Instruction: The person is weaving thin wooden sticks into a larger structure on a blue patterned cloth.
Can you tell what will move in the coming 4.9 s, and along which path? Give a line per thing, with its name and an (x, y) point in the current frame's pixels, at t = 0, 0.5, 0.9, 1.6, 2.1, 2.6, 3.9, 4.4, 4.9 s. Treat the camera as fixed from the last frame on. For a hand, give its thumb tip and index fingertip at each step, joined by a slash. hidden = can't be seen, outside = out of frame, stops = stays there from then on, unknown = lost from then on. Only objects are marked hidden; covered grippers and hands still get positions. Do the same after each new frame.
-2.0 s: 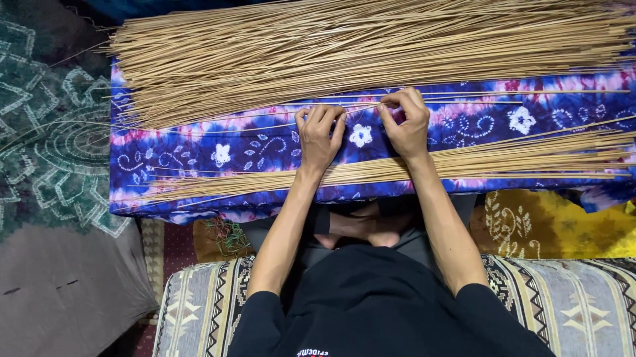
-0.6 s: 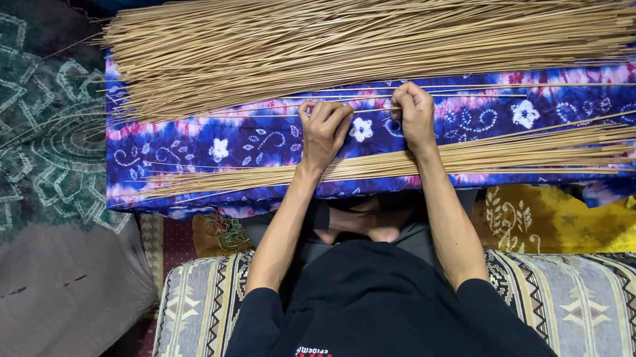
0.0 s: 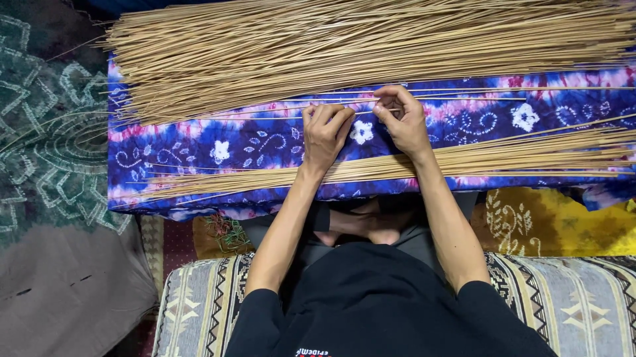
thin wooden stick: (227, 119) (225, 121) (220, 125) (222, 126) (222, 125) (229, 128) (341, 150) (361, 162) (367, 160)
left hand: (353, 114)/(354, 114) (351, 113)/(350, 111) (355, 117)/(354, 114) (353, 114)/(350, 114) (351, 111)/(352, 109) (357, 116)/(357, 115) (347, 151)/(347, 151) (365, 167)/(367, 166) (354, 167)/(356, 166)
right hand: (374, 106)/(375, 91) (381, 102)/(377, 101) (368, 114)/(363, 110) (377, 107)/(375, 102) (372, 108)/(373, 108) (390, 115)/(388, 114) (390, 148)/(393, 148) (375, 171)/(378, 168) (389, 166)/(391, 165)

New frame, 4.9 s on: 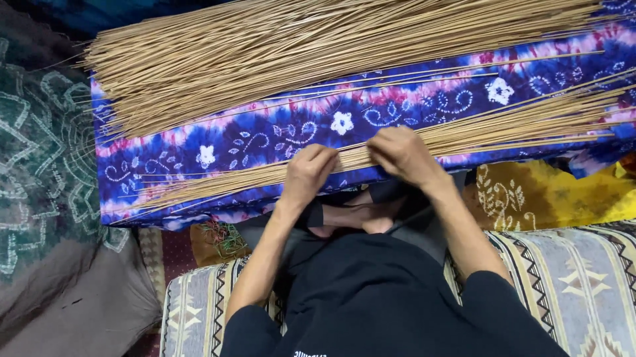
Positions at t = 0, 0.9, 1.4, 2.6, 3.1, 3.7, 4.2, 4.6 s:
thin wooden stick: hidden hidden hidden hidden outside (218, 2) (158, 38) (163, 80)
left hand: (335, 156)/(337, 154) (326, 169)/(320, 151) (328, 127)/(325, 122) (316, 85)/(317, 80) outside (274, 71)/(277, 60) (323, 77)/(324, 78) (338, 92)/(339, 82)
right hand: (371, 152)/(372, 151) (376, 161)/(381, 141) (387, 92)/(384, 89) (390, 62)/(395, 60) (371, 77)/(381, 58) (342, 101)/(342, 89) (363, 79)/(356, 77) (355, 91)/(350, 87)

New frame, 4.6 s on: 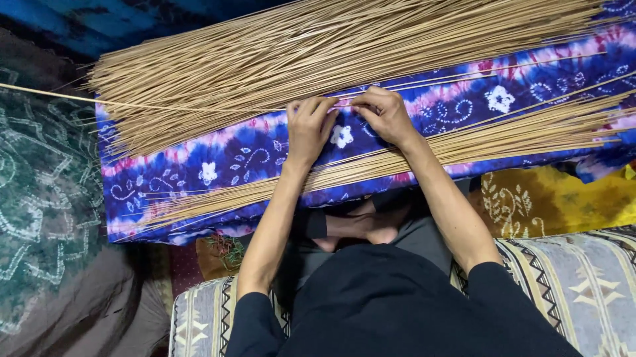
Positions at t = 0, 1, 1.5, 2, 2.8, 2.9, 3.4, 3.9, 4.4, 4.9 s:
thin wooden stick: (164, 107) (223, 166) (212, 157) (211, 154) (203, 150) (203, 150) (202, 150) (204, 145) (203, 137) (203, 131)
left hand: (337, 110)/(338, 100) (343, 115)/(343, 109) (333, 108)/(332, 101) (329, 106)/(327, 104) (333, 108)/(332, 108) (327, 105)/(325, 104) (327, 107)/(329, 105) (323, 106)/(323, 105) (327, 107)/(327, 106) (331, 108)/(332, 108)
right hand: (354, 108)/(349, 104) (415, 70)/(413, 67) (383, 81)/(378, 75) (395, 69)/(397, 73) (358, 104)/(372, 56) (366, 93)/(380, 54) (372, 87)/(370, 79) (370, 85)/(372, 86) (362, 97)/(365, 98) (349, 106)/(353, 107)

